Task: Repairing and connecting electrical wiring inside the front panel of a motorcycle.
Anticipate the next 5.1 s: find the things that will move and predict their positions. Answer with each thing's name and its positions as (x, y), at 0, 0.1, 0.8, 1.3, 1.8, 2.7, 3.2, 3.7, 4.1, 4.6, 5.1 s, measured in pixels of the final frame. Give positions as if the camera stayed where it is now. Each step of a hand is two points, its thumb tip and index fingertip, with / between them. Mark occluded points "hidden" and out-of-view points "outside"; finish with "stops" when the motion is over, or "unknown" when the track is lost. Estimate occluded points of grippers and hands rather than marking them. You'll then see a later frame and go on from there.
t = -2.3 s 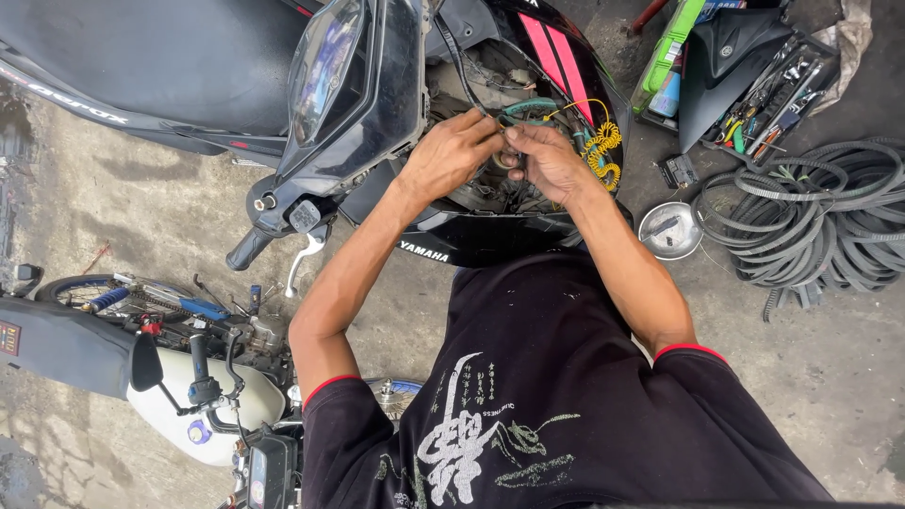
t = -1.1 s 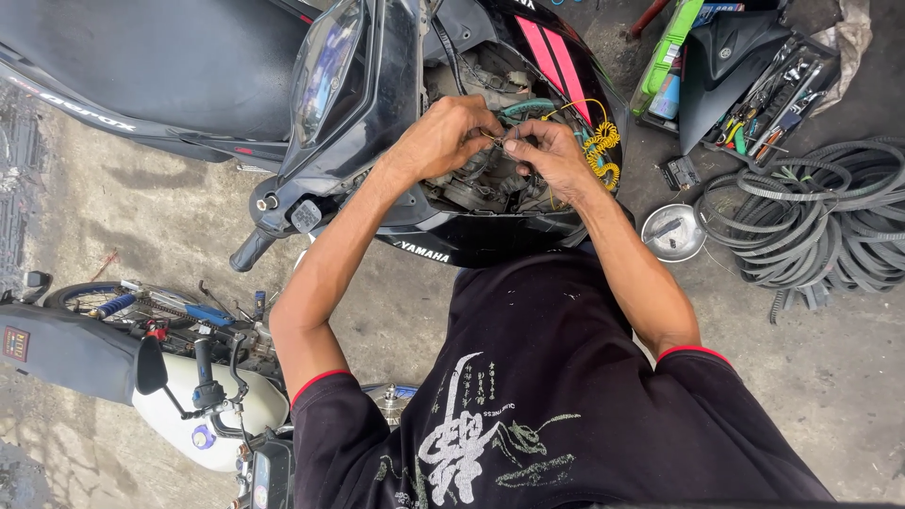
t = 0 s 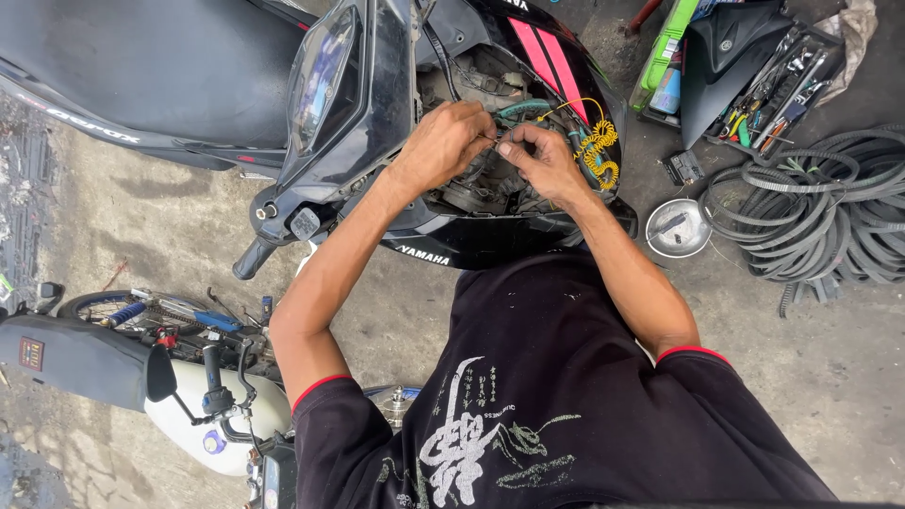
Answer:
black electrical tape roll: (506, 158) (506, 159) (508, 159) (507, 167) (511, 171) (492, 164) (483, 163) (474, 161) (491, 126) (480, 107) (475, 168)
black cable with yellow and orange wires: (455, 92) (458, 92) (453, 87) (454, 88) (459, 92) (453, 127) (454, 128) (441, 131) (444, 128) (449, 125) (437, 129)
left hand: (491, 143)/(482, 139) (496, 140)/(490, 141) (489, 145)/(487, 136) (490, 130)/(488, 128) (492, 151)/(496, 132) (470, 166)/(459, 154) (467, 180)/(448, 161) (452, 189)/(436, 170) (453, 188)/(434, 167) (446, 184)/(434, 156) (450, 186)/(437, 165)
right hand: (501, 146)/(502, 150) (504, 146)/(502, 155) (502, 147)/(512, 160) (508, 140)/(500, 149) (501, 162)/(500, 155) (498, 170)/(500, 140) (490, 161)/(482, 131) (492, 152)/(490, 116) (509, 112)/(514, 93) (473, 122)/(487, 85) (478, 177)/(489, 130)

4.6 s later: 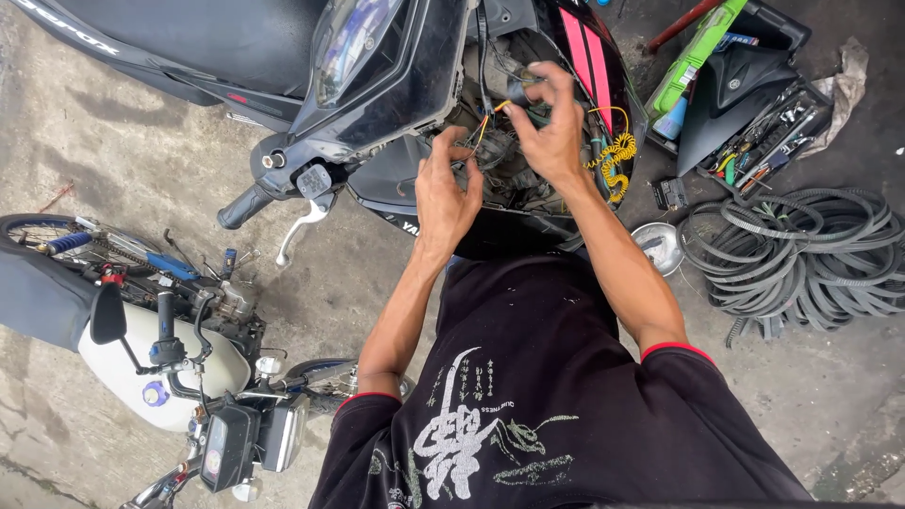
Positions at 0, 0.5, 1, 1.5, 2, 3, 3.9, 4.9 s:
black electrical tape roll: (520, 91) (502, 154) (492, 162) (512, 153) (500, 144) hidden hidden (507, 181)
black cable with yellow and orange wires: (486, 103) (469, 105) (465, 106) (468, 106) (461, 105) (467, 106) (480, 105) (478, 107)
left hand: (470, 164)/(465, 132) (470, 168)/(463, 143) (469, 157)/(473, 155) (459, 154)/(458, 150) (462, 165)/(461, 148) (468, 137)/(467, 145) (490, 142)/(481, 147) (486, 181)/(483, 148)
right hand: (508, 105)/(534, 68) (503, 164)/(526, 117) (490, 170)/(498, 126) (490, 147)/(486, 141) (471, 139)/(469, 134) (481, 145)/(471, 141) (496, 161)/(507, 169) (486, 145)/(481, 140)

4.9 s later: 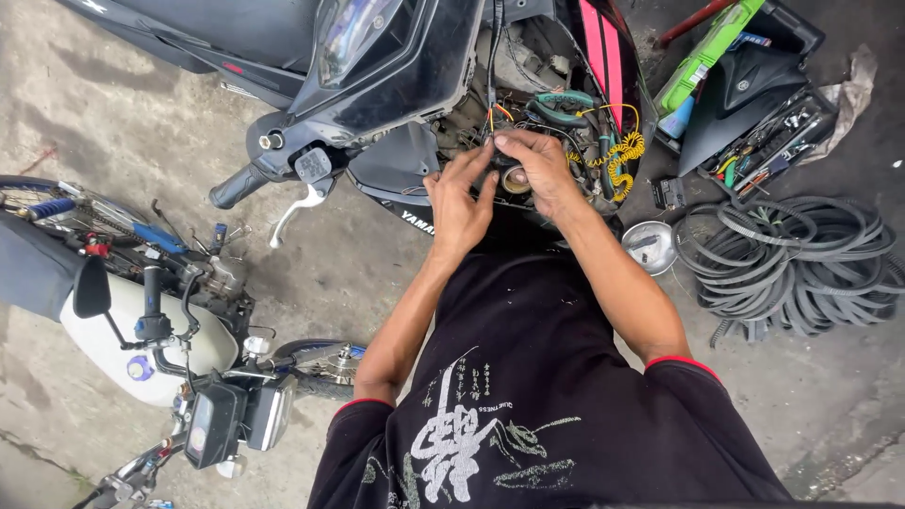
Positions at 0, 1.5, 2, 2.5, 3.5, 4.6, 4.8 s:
left hand: (495, 177)/(494, 143) (506, 138)/(501, 145) (486, 138)/(486, 142) (491, 160)/(488, 120) (507, 139)/(506, 140) (487, 139)/(490, 148) (484, 143)/(490, 139)
right hand: (497, 140)/(491, 134) (513, 145)/(505, 143) (516, 148)/(507, 141) (500, 146)/(485, 136) (505, 148)/(506, 154) (513, 152)/(508, 145) (508, 153)/(501, 143)

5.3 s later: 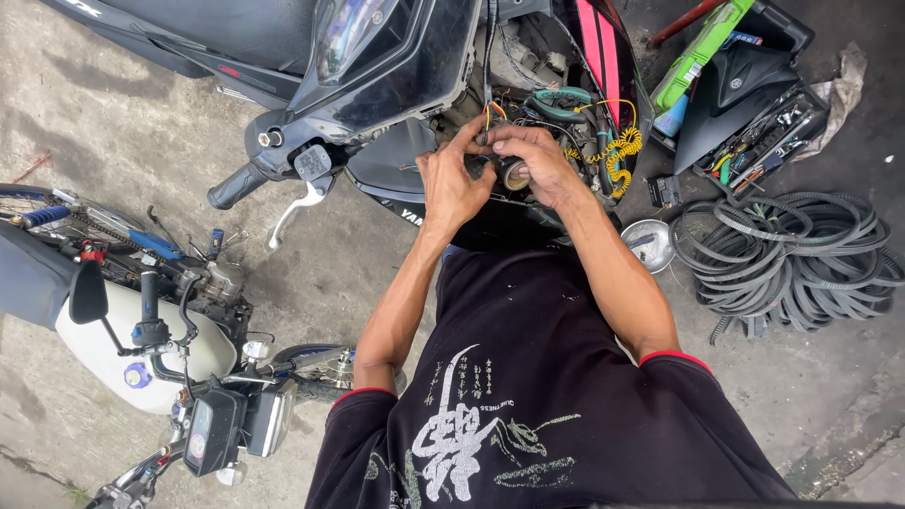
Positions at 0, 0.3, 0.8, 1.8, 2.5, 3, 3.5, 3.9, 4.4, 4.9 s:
left hand: (491, 170)/(486, 119) (487, 170)/(491, 116) (490, 171)/(498, 114) (491, 153)/(490, 132) (490, 143)/(487, 151) (495, 141)/(486, 149) (491, 145)/(485, 148) (486, 147)/(487, 149) (494, 142)/(491, 148) (485, 145)/(486, 147)

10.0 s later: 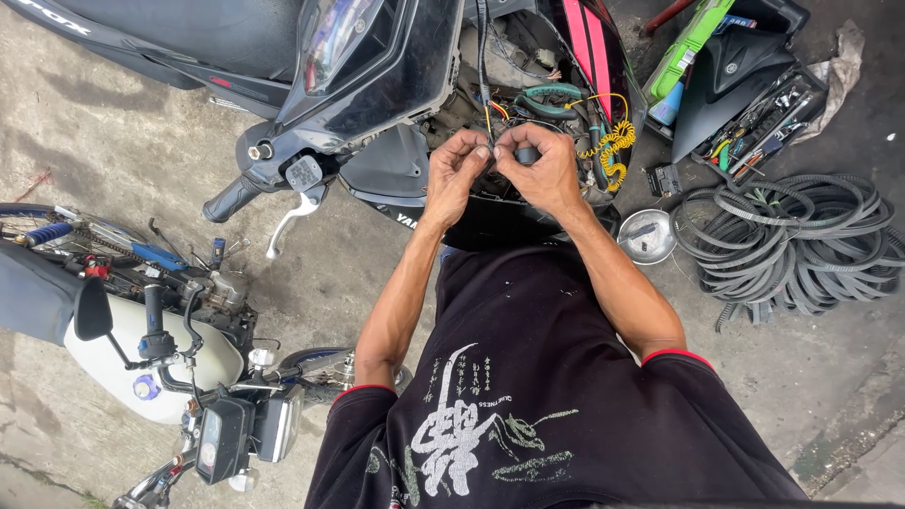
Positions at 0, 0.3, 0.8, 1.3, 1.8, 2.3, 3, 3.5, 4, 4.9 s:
black electrical tape roll: (526, 154) (519, 158) (524, 174) (542, 160) (526, 170) (525, 176) (524, 184) hidden hidden hidden
left hand: (485, 148)/(489, 149) (489, 146)/(495, 149) (491, 145)/(496, 134) (499, 151)/(496, 145) (494, 154)/(492, 144) (490, 136)/(494, 149) (491, 164)/(482, 122) (489, 168)/(495, 118) (491, 154)/(493, 129) (492, 143)/(491, 144)
right hand: (495, 152)/(500, 148) (498, 153)/(505, 150) (503, 168)/(507, 166) (516, 153)/(517, 151) (498, 143)/(498, 146) (494, 145)/(492, 148) (500, 145)/(489, 135) (472, 160)/(483, 145) (496, 149)/(499, 142) (505, 155)/(503, 147)

